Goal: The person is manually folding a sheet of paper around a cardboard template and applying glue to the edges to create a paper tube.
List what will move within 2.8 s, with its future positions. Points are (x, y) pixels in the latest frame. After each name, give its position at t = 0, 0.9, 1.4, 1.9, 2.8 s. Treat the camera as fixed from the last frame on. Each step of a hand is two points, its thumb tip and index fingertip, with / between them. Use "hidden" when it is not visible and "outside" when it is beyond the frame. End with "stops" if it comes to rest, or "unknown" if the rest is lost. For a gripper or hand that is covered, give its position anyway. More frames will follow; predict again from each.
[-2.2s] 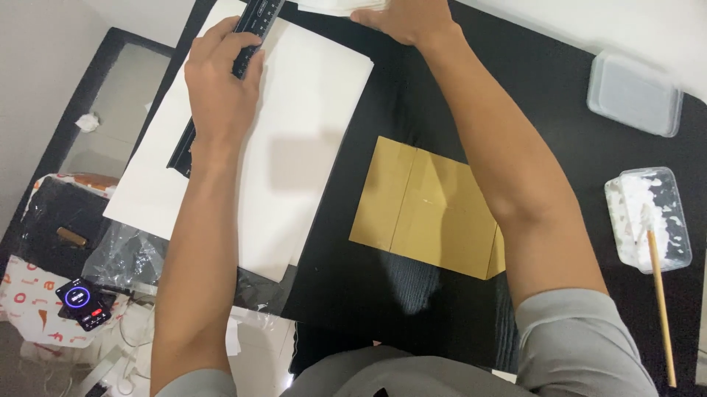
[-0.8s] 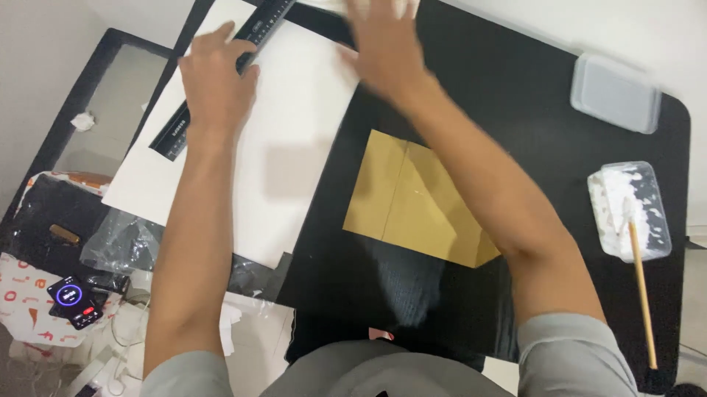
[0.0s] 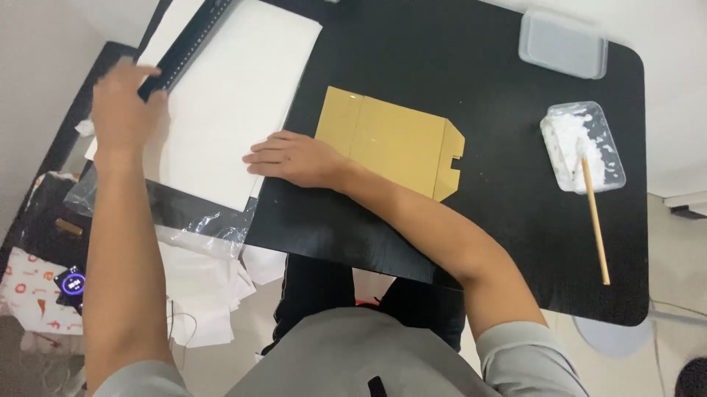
black ruler: (180, 52) (191, 47) (190, 46) (190, 48) (196, 51)
white paper sheet: (210, 97) (213, 98) (217, 98) (236, 105) (378, 133)
tan cardboard template: (390, 142) (390, 142) (390, 142) (390, 142) (439, 223)
left hand: (161, 90)/(162, 71) (167, 97)/(164, 82) (168, 95)/(162, 81) (167, 96)/(166, 81) (390, 131)/(385, 113)
right hand: (269, 164)/(247, 167) (267, 159)/(252, 166) (256, 159)/(260, 164) (291, 166)/(285, 159) (466, 297)/(464, 251)

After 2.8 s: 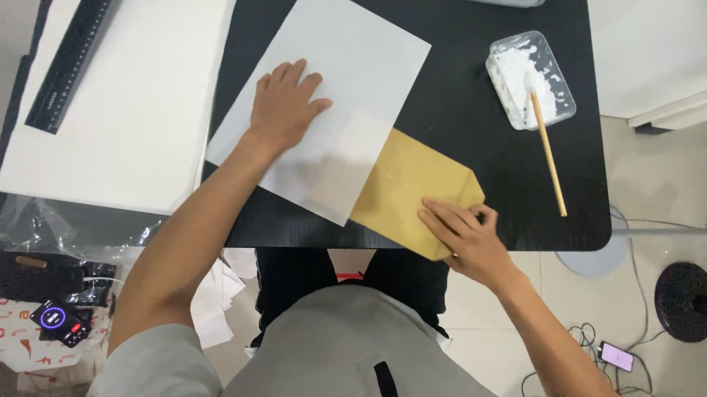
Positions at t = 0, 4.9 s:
white paper sheet: (320, 105) (359, 139)
tan cardboard template: (400, 187) (364, 109)
right hand: (432, 257)/(420, 212) (361, 47)/(359, 37)

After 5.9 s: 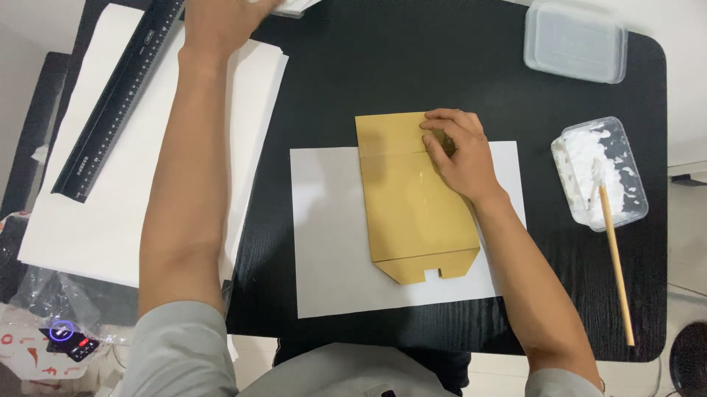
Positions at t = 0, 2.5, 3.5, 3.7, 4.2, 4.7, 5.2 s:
white paper sheet: (407, 226) (407, 226) (407, 226) (407, 226) (411, 236) (415, 237) (418, 237)
tan cardboard template: (415, 194) (415, 194) (415, 194) (417, 197) (417, 221) (426, 221) (420, 214)
right hand: (426, 135)/(422, 127) (427, 138)/(420, 128) (430, 140)/(429, 120) (432, 145)/(435, 118) (445, 228)/(448, 194) (469, 246)/(489, 209) (466, 218)/(478, 195)

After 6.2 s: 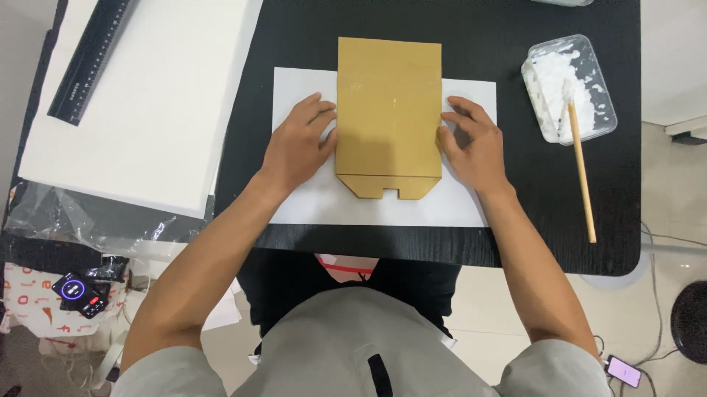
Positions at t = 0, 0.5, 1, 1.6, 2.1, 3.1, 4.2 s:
left hand: (335, 130)/(334, 116) (335, 129)/(334, 109) (334, 129)/(335, 109) (332, 128)/(333, 108) (332, 127)/(333, 107) (315, 121)/(288, 97) (375, 127)/(378, 118)

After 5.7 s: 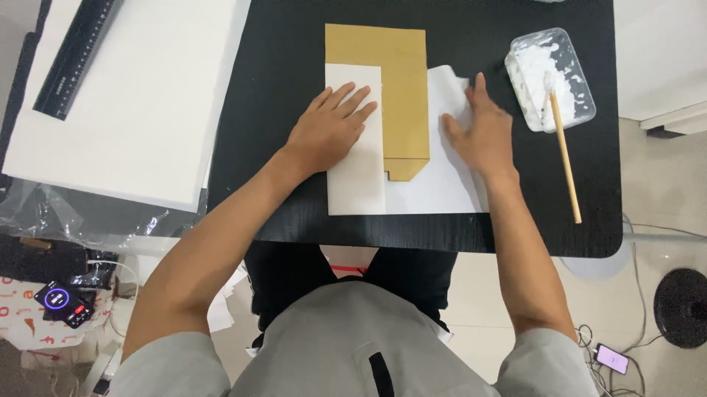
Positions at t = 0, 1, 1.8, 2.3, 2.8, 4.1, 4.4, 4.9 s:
tan cardboard template: (377, 103) (377, 103) (377, 103) (377, 103) (377, 103) (391, 99) stops
left hand: (361, 126)/(374, 106) (362, 127)/(373, 105) (361, 126)/(372, 100) (413, 195)/(412, 188) (367, 208)/(357, 189) (332, 141)/(335, 120) stops
right hand: (448, 116)/(484, 76) (379, 119)/(384, 128) (364, 130)/(387, 80) (490, 125)/(494, 118) (445, 140)/(446, 115) (442, 141)/(442, 124) stops

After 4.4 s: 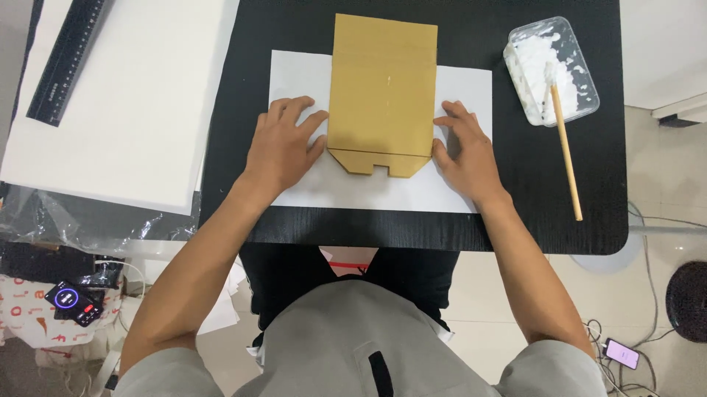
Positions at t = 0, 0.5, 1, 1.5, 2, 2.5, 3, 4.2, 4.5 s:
left hand: (320, 138)/(323, 117) (320, 139)/(323, 120) (308, 122)/(293, 89) (376, 106)/(361, 97) (386, 117)/(384, 97) (414, 180)/(421, 159) (362, 161)/(356, 135) (327, 152)/(325, 132) (307, 132)/(281, 105)

